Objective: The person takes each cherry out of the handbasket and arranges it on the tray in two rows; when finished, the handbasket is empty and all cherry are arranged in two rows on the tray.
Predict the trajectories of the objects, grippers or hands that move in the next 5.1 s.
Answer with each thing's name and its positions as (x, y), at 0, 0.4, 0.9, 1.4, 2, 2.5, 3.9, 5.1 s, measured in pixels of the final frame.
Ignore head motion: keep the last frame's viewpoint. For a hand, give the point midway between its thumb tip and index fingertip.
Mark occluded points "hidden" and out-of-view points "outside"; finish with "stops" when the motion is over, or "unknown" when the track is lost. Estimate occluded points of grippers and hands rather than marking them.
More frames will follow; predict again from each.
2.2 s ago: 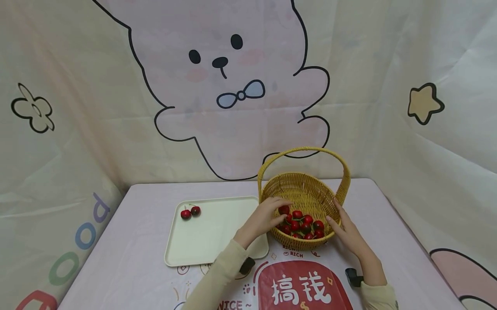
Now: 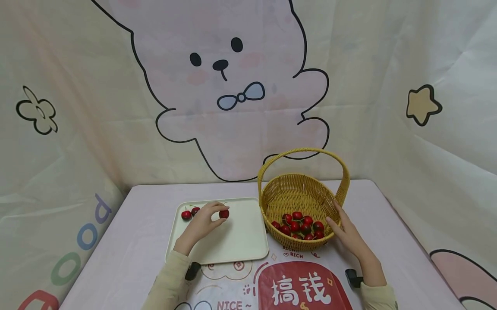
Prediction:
red cherry: (224, 214) (214, 212) (207, 210) stops
left hand: (230, 215) (220, 213) (212, 212) (211, 212) (212, 211) (216, 210) (269, 219) (296, 214)

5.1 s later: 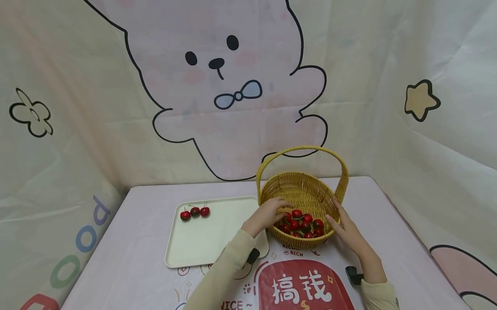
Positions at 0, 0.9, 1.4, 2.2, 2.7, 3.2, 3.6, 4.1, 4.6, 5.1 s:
red cherry: (287, 216) (287, 216) (289, 216) (290, 214) (292, 210) (291, 206) (291, 206) (286, 210) (277, 216) (260, 219)
left hand: (295, 212) (294, 216) (294, 219) (297, 217) (299, 212) (299, 208) (300, 209) (295, 213) (286, 218) (266, 222)

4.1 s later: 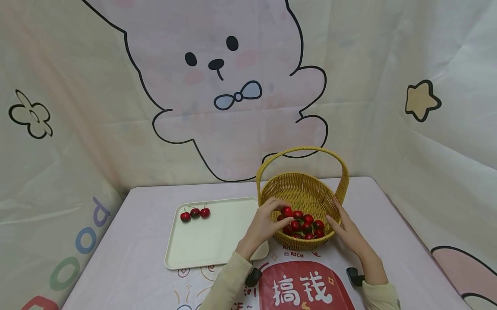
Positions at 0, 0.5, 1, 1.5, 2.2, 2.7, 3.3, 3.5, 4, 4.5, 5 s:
red cherry: (287, 211) (277, 217) (260, 220) (241, 221) (223, 213) (219, 212) (216, 211) stops
left hand: (295, 214) (286, 219) (267, 223) (246, 223) (228, 215) (224, 214) (221, 212) (220, 213) (219, 212) (220, 210) (241, 209)

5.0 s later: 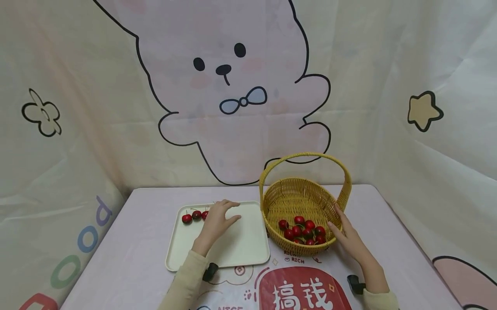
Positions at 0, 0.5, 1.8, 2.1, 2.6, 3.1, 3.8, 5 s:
left hand: (243, 212) (273, 221) (299, 221) (304, 219) (305, 221) (307, 222) (310, 224) (311, 217)

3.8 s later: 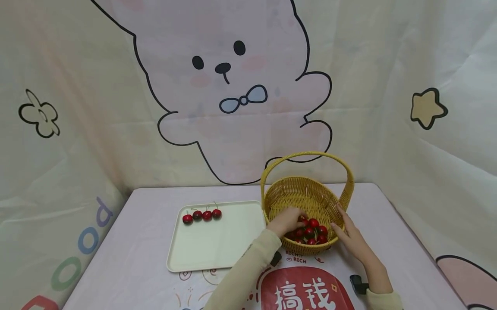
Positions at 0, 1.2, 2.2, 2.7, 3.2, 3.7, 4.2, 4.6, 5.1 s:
red cherry: (303, 219) (304, 215) (290, 223) (274, 224) (254, 220) (236, 214) (228, 211) stops
left hand: (311, 223) (312, 217) (299, 226) (282, 227) (259, 224) (241, 217) (233, 213) stops

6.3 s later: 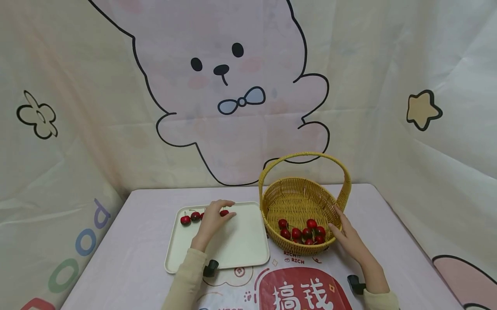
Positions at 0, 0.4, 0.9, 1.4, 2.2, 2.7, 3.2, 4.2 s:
red cherry: (283, 224) (283, 224) (283, 224) (283, 224) (283, 224) (285, 224) (287, 223) (293, 213)
left hand: (238, 210) (254, 211) (280, 217) (292, 220) (291, 224) (291, 227) (293, 225) (300, 216)

